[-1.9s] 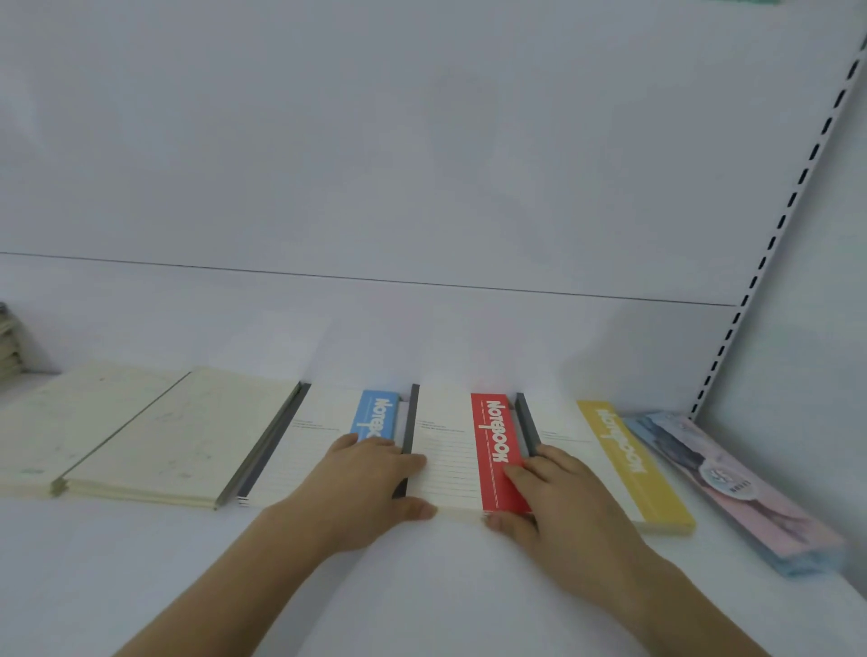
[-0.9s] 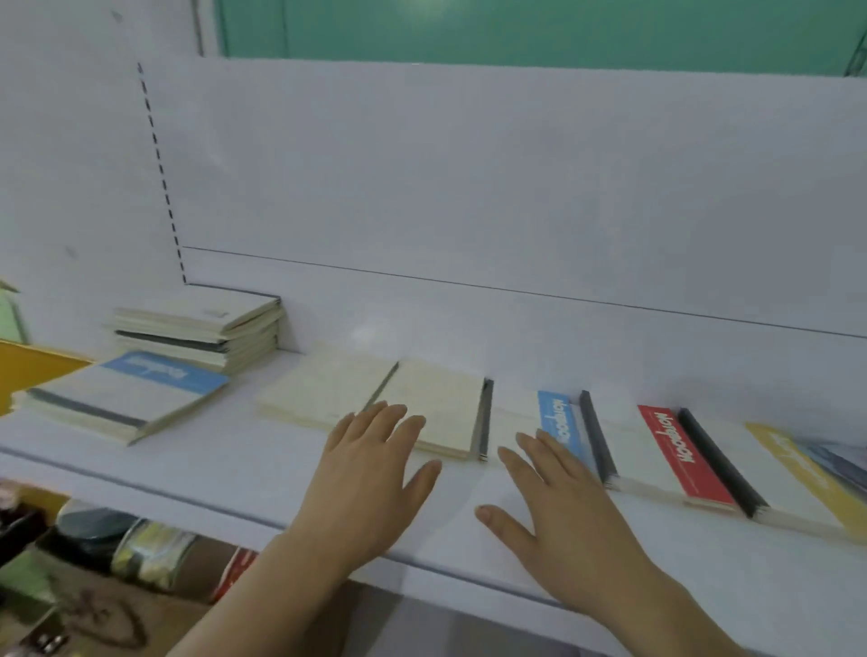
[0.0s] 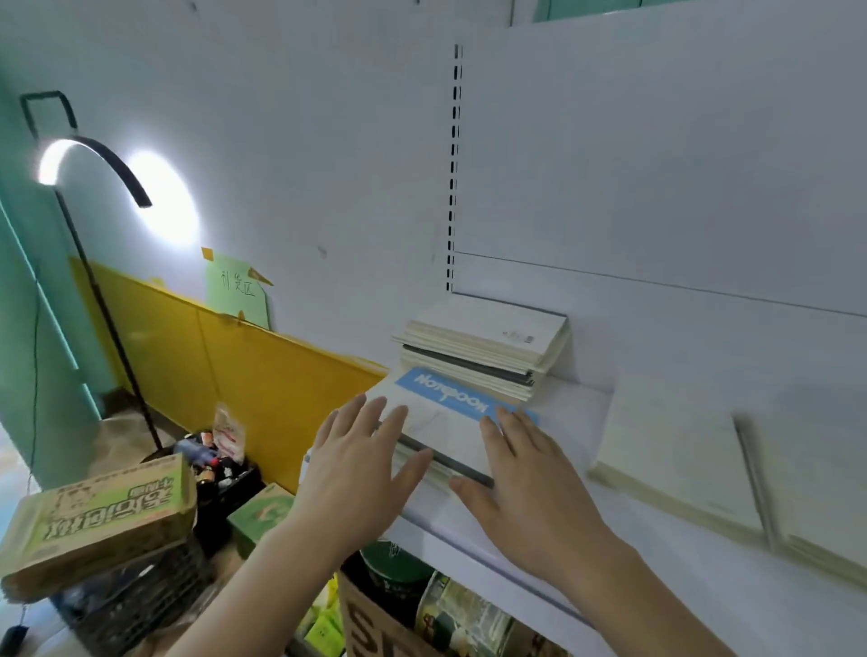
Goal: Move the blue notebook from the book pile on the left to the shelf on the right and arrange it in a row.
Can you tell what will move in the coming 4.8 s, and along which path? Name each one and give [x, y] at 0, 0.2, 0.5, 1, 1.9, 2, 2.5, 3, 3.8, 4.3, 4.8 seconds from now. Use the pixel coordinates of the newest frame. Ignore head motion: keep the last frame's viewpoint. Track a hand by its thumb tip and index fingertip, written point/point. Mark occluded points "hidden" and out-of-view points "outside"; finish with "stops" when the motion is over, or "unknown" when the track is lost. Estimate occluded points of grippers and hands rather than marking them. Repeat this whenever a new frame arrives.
blue-striped notebook: [440, 417] [440, 417] [440, 412] [430, 382] [360, 395] [372, 400] [420, 375] hidden hidden hidden hidden
blue-striped notebook: hidden hidden hidden [342, 381] [457, 381] [412, 364] [456, 416] [709, 594] outside outside outside
left hand: [431, 445]/[406, 394] [428, 434]/[413, 395] [407, 426]/[411, 409] [389, 399]/[400, 351] [314, 377]/[323, 345] [323, 378]/[334, 346] [411, 420]/[420, 382] [618, 525]/[630, 437] outside outside outside
right hand: [459, 469]/[486, 404] [442, 454]/[473, 400] [439, 440]/[453, 459] [355, 461]/[376, 424] [486, 422]/[483, 450] [401, 433]/[414, 435] [375, 517]/[401, 458] outside outside outside outside

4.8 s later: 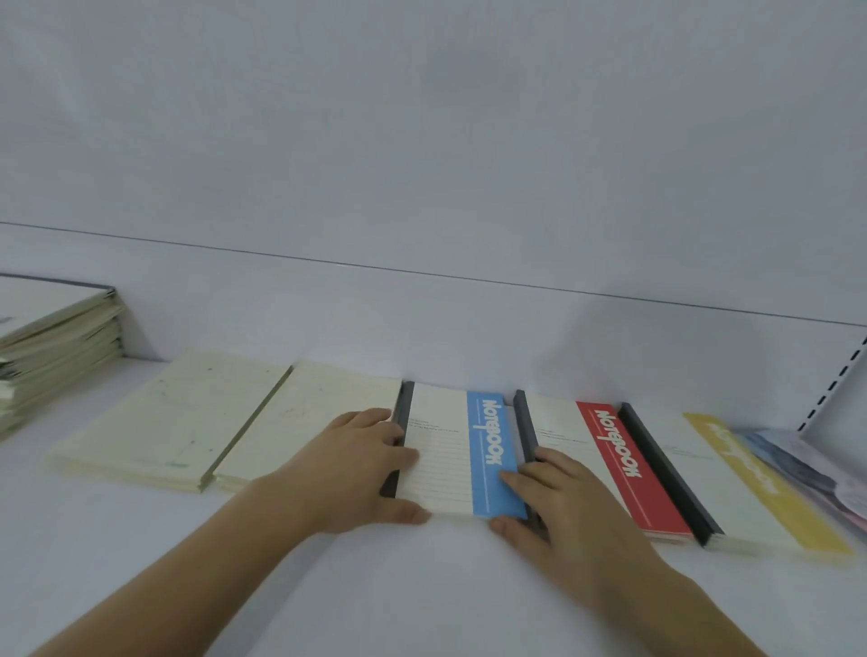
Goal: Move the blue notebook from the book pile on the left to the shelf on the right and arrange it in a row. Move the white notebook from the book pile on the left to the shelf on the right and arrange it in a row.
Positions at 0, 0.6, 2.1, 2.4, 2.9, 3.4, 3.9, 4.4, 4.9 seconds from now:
blue-striped notebook: [458, 451] [456, 450] [480, 439] stops
cream notebook with constellation pattern: outside outside outside outside [11, 442] outside outside outside outside
left hand: [429, 513]/[417, 454] [429, 513]/[411, 457] outside outside outside outside outside outside outside
right hand: [495, 515]/[500, 471] [491, 512]/[496, 455] outside outside outside outside outside outside outside

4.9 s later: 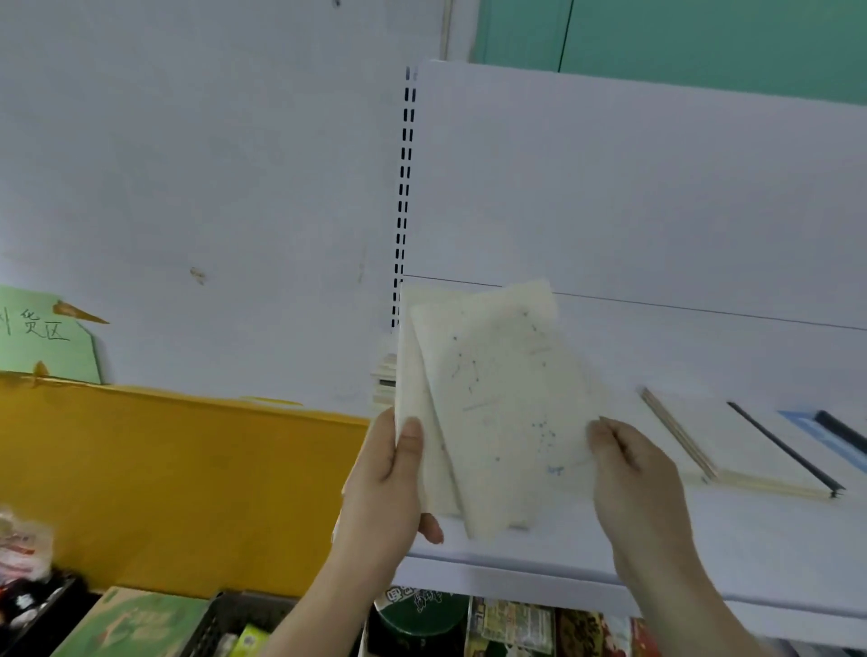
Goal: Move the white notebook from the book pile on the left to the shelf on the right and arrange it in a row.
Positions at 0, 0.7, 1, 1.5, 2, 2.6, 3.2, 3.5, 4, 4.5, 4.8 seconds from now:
cream notebook with constellation pattern: [504, 406] [640, 432] [784, 440] [773, 427] [749, 434] stops
plain cream notebook: [448, 466] [448, 466] [448, 466] [448, 466] [448, 466] [448, 466] [448, 466] [464, 466] [465, 422] [434, 432] [411, 418]
plain cream notebook: hidden hidden hidden hidden hidden hidden hidden hidden [374, 466] [458, 458] [498, 455]
left hand: [414, 418]/[435, 411] [579, 439]/[580, 431] [705, 441]/[678, 399] [716, 423]/[692, 425] [716, 427]/[682, 418] [684, 410]/[667, 392] [460, 464]/[432, 460] [441, 471]/[426, 441] [434, 453]/[440, 419] [393, 441]/[397, 409] [374, 433]/[373, 398]
right hand: [593, 414]/[570, 426] [698, 498]/[691, 447] [836, 498]/[848, 447] [815, 447]/[800, 418] [795, 453]/[786, 457] [759, 434]/[742, 408] [494, 517]/[494, 455] [511, 494]/[509, 507] [482, 524]/[458, 492] [501, 505]/[493, 510] [524, 477]/[497, 441]

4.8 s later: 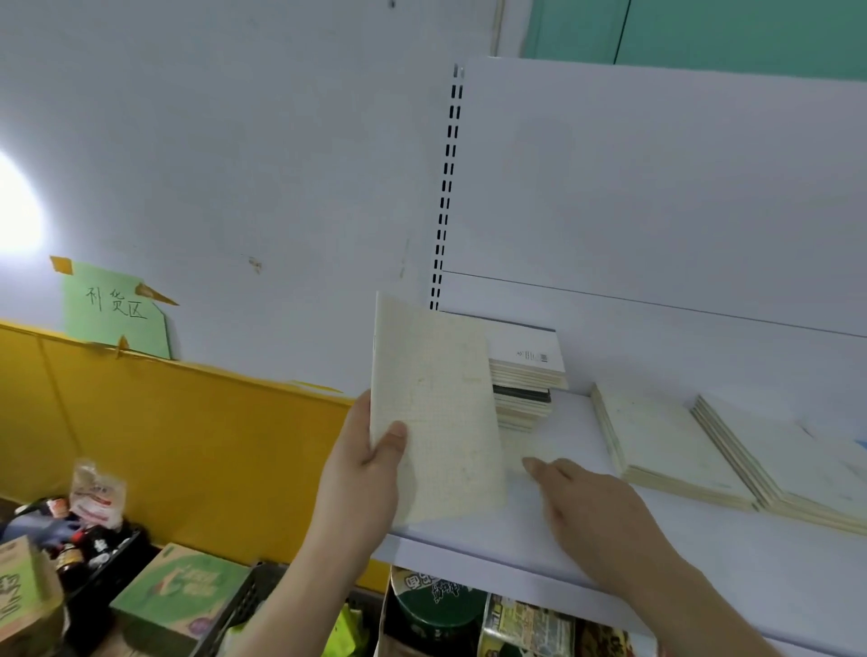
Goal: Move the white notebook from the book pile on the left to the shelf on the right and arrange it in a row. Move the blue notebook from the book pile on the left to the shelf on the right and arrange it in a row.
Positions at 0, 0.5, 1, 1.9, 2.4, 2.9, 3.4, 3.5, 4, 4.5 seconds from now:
plain cream notebook: [436, 409] [449, 395] [483, 366] hidden hidden hidden hidden hidden hidden hidden
plain cream notebook: [522, 454] [503, 391] [549, 431] [678, 423] [662, 435] [674, 431] [683, 434] stops
blue-striped notebook: [515, 344] [515, 344] [515, 344] [515, 344] [515, 344] [515, 344] [515, 344] [515, 344] [496, 335] [504, 288]
left hand: [397, 418]/[399, 385] [446, 412]/[456, 386] [501, 416]/[509, 403] [641, 406]/[626, 401] [641, 407]/[605, 394] [674, 473]/[634, 409] [631, 401]/[599, 375] [577, 381]/[545, 358] [486, 371]/[464, 340] [482, 315]/[484, 316]
right hand: [546, 479]/[522, 440] [509, 484]/[513, 439] [567, 509]/[581, 446] [728, 437]/[728, 417] [711, 447]/[712, 452] [714, 485]/[691, 436] [654, 425]/[631, 381] [614, 399]/[603, 359] [552, 372]/[538, 371] [578, 317]/[556, 316]

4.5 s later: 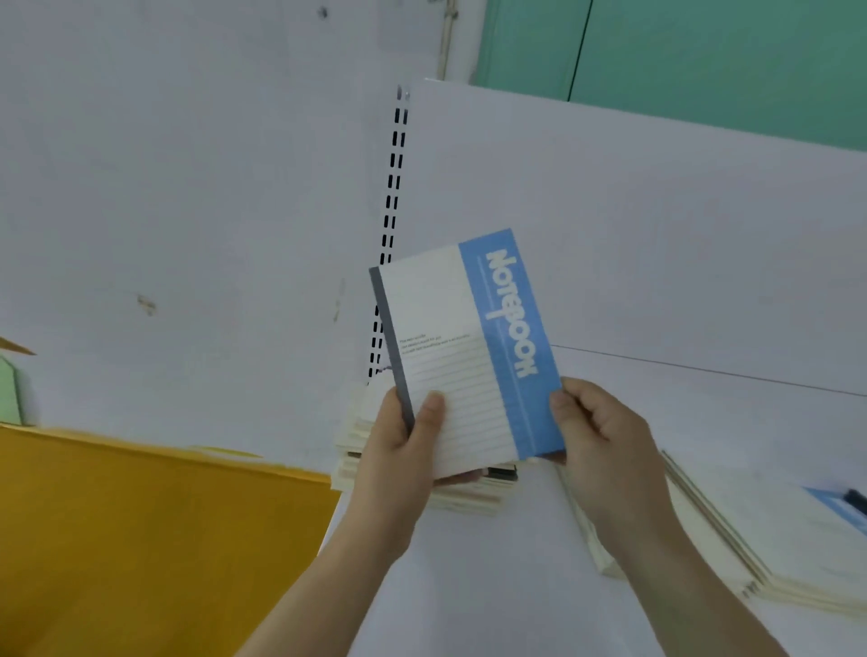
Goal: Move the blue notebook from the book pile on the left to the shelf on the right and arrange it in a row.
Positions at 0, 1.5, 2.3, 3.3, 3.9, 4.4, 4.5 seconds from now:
blue-striped notebook: [467, 355] [534, 411] hidden hidden hidden hidden hidden
blue-striped notebook: [377, 398] [653, 475] outside outside outside stops
left hand: [440, 388]/[441, 386] [602, 511]/[610, 476] outside outside/[849, 525] outside/[849, 533] outside outside
right hand: [558, 391]/[532, 389] [746, 535]/[707, 515] outside outside outside outside outside

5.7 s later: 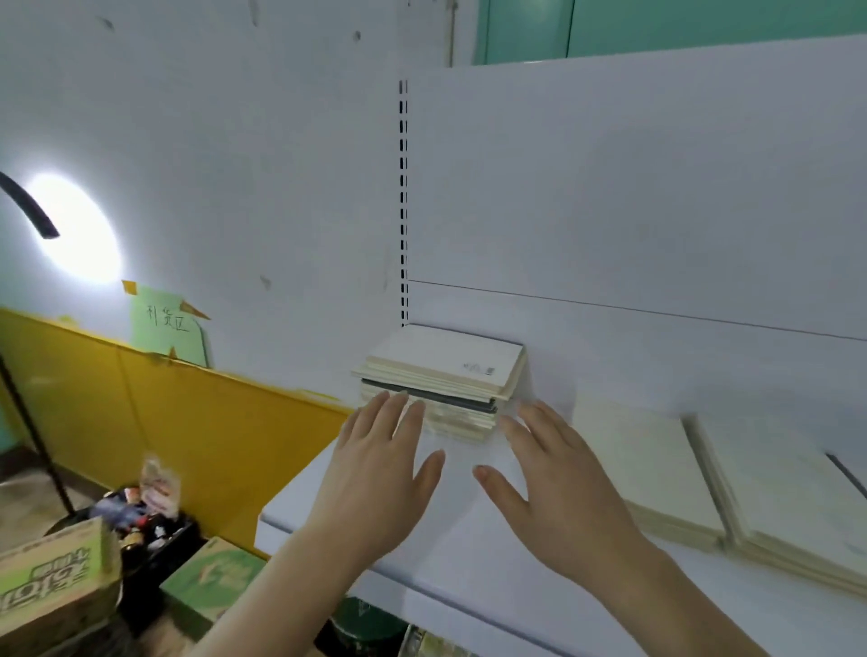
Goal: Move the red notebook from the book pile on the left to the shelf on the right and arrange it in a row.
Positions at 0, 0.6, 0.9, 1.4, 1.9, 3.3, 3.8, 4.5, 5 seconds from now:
red-striped notebook: [447, 355] [447, 355] [449, 356] [446, 332] [407, 347] [696, 441] hidden hidden hidden
red-striped notebook: hidden hidden hidden [345, 318] [470, 357] [847, 596] hidden outside outside
left hand: [443, 441]/[421, 384] [410, 382]/[404, 363] [381, 355]/[378, 324] [380, 335]/[379, 313] [336, 352]/[331, 318] [730, 580]/[698, 455] outside outside outside
right hand: [485, 461]/[497, 408] [455, 377]/[469, 372] [471, 341]/[477, 362] [447, 329]/[432, 354] [462, 375]/[462, 383] outside unknown

